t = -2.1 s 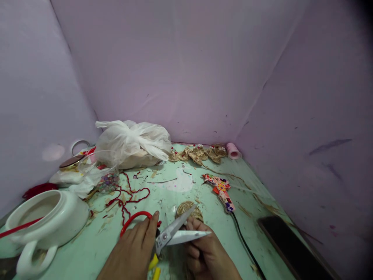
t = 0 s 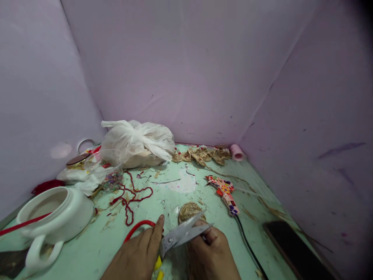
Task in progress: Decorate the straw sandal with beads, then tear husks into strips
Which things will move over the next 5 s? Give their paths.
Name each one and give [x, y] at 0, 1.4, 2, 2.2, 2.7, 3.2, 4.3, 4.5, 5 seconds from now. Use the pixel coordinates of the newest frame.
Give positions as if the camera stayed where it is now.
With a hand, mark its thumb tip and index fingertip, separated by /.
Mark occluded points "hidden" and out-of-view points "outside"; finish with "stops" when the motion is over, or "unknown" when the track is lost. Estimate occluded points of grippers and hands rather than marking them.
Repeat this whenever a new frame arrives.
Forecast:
scissors with red and yellow handles: [164, 244] [161, 240] [162, 246] [161, 247] [159, 252] [127, 205] stops
bunch of small red beads: hidden hidden hidden hidden hidden hidden [178, 257] [171, 252] [159, 240]
left hand: [139, 255]/[165, 218] [142, 246]/[162, 216] [140, 255]/[166, 217] [139, 256]/[165, 219] [141, 258]/[165, 227] [126, 211]/[127, 197] [154, 231]/[162, 231] [155, 231]/[163, 231] [148, 225]/[153, 224]
right hand: [183, 229]/[185, 237] [190, 234]/[186, 233] [185, 239]/[182, 237] [185, 237]/[185, 240] [184, 231]/[182, 235] [192, 225]/[193, 228] [175, 242]/[171, 234] [178, 236]/[173, 234] [193, 229]/[189, 220]

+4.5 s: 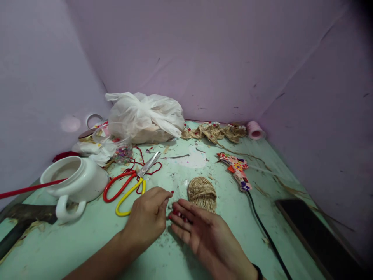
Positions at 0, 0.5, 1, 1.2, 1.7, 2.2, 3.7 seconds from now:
bunch of small red beads: [181, 216] [169, 207] stops
left hand: [165, 199]/[173, 199] [158, 193]/[163, 192] [148, 194]/[147, 202] [155, 207]/[146, 220] [172, 270]/[186, 270] [165, 263]/[192, 264] [166, 198]/[172, 199]
right hand: [188, 204]/[182, 202] [205, 199]/[199, 191] [228, 188]/[227, 184] [223, 203]/[221, 195] [181, 253]/[181, 257] [194, 264]/outside [237, 194]/[238, 214]

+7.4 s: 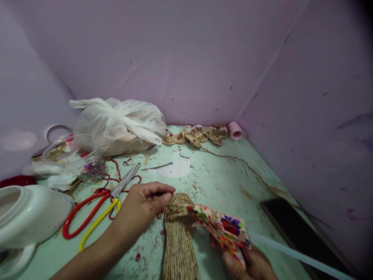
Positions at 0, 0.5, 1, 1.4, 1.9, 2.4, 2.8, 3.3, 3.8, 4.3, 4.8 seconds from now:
floral hot glue gun: hidden hidden [231, 211] [211, 170] [211, 173] stops
woven straw sandal: [180, 240] [180, 240] [180, 240] [180, 240] [180, 240] [189, 238] [189, 240] [186, 240] [181, 241] [177, 239] [174, 242]
red bead: hidden hidden hidden [171, 195] [175, 200] [185, 203] [186, 204] [185, 206] [183, 207] [182, 209] [181, 212]
left hand: [177, 196]/[177, 193] [177, 197]/[177, 195] [177, 193]/[174, 191] [175, 195]/[172, 194] [180, 197]/[176, 196] [185, 204]/[193, 209] [185, 207]/[198, 209] [182, 208]/[199, 211] [182, 213]/[195, 212] [167, 224]/[180, 204] [169, 224]/[176, 214]

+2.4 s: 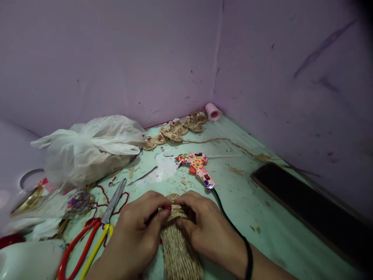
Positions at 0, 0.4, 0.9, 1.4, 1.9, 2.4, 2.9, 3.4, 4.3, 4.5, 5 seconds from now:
red bead: [168, 208] [169, 209] [169, 211] [169, 212] [169, 214] stops
left hand: [167, 210]/[175, 212] [167, 213]/[180, 210] [163, 215]/[181, 212] [166, 220]/[179, 214] [157, 236]/[167, 210] [160, 235]/[165, 222] [158, 235]/[163, 224] [160, 234]/[164, 221] [159, 235]/[165, 220] [132, 227]/[140, 206] [43, 256]/[35, 271]
right hand: [182, 222]/[170, 209] [181, 220]/[169, 210] [182, 220]/[169, 211] [179, 221]/[169, 213] [179, 209]/[171, 203] [171, 218]/[161, 221] [171, 218]/[163, 221] [170, 219]/[164, 221] [170, 216]/[164, 218] [187, 195]/[186, 196] [197, 189]/[198, 185]

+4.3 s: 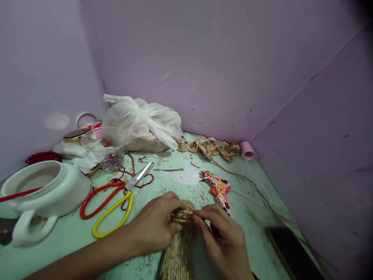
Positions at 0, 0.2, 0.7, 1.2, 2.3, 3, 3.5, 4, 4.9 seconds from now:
floral hot glue gun: [219, 187] [219, 187] [219, 187] [219, 187] [219, 187] [219, 188] [248, 192] [257, 245] [233, 247]
left hand: [179, 226]/[187, 217] [172, 207]/[181, 194] [148, 193]/[135, 199] [138, 202]/[141, 207] [159, 220]/[157, 226] [167, 212]/[166, 208] [166, 211]/[164, 211] [170, 213]/[169, 213] [172, 216]/[169, 212]
right hand: [200, 217]/[195, 216] [222, 210]/[219, 210] [236, 211]/[232, 207] [244, 214]/[234, 207] [236, 204]/[235, 208] [217, 198]/[221, 206] [235, 222]/[235, 212] [257, 270]/outside [236, 269]/[218, 253]

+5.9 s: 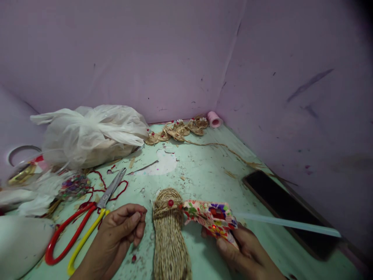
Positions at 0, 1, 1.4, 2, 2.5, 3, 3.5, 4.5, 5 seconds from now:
floral hot glue gun: [214, 218] [212, 215] [211, 214] [210, 215] [210, 215] [208, 175] [203, 180] [190, 178] [190, 178]
red bead: hidden hidden hidden hidden hidden hidden [147, 226] [163, 249] [169, 237]
left hand: [145, 216]/[145, 212] [145, 216]/[145, 212] [146, 217]/[144, 213] [146, 216]/[145, 213] [145, 216]/[145, 212] [146, 216]/[145, 213] [147, 224]/[149, 234] [160, 244]/[166, 268] [164, 243]/[165, 246]
right hand: [218, 236]/[204, 223] [214, 234]/[201, 224] [213, 234]/[200, 221] [212, 233]/[202, 223] [213, 233]/[203, 222] [206, 181]/[208, 192] [211, 194]/[209, 197] [171, 251]/[162, 248] [172, 240]/[167, 244]

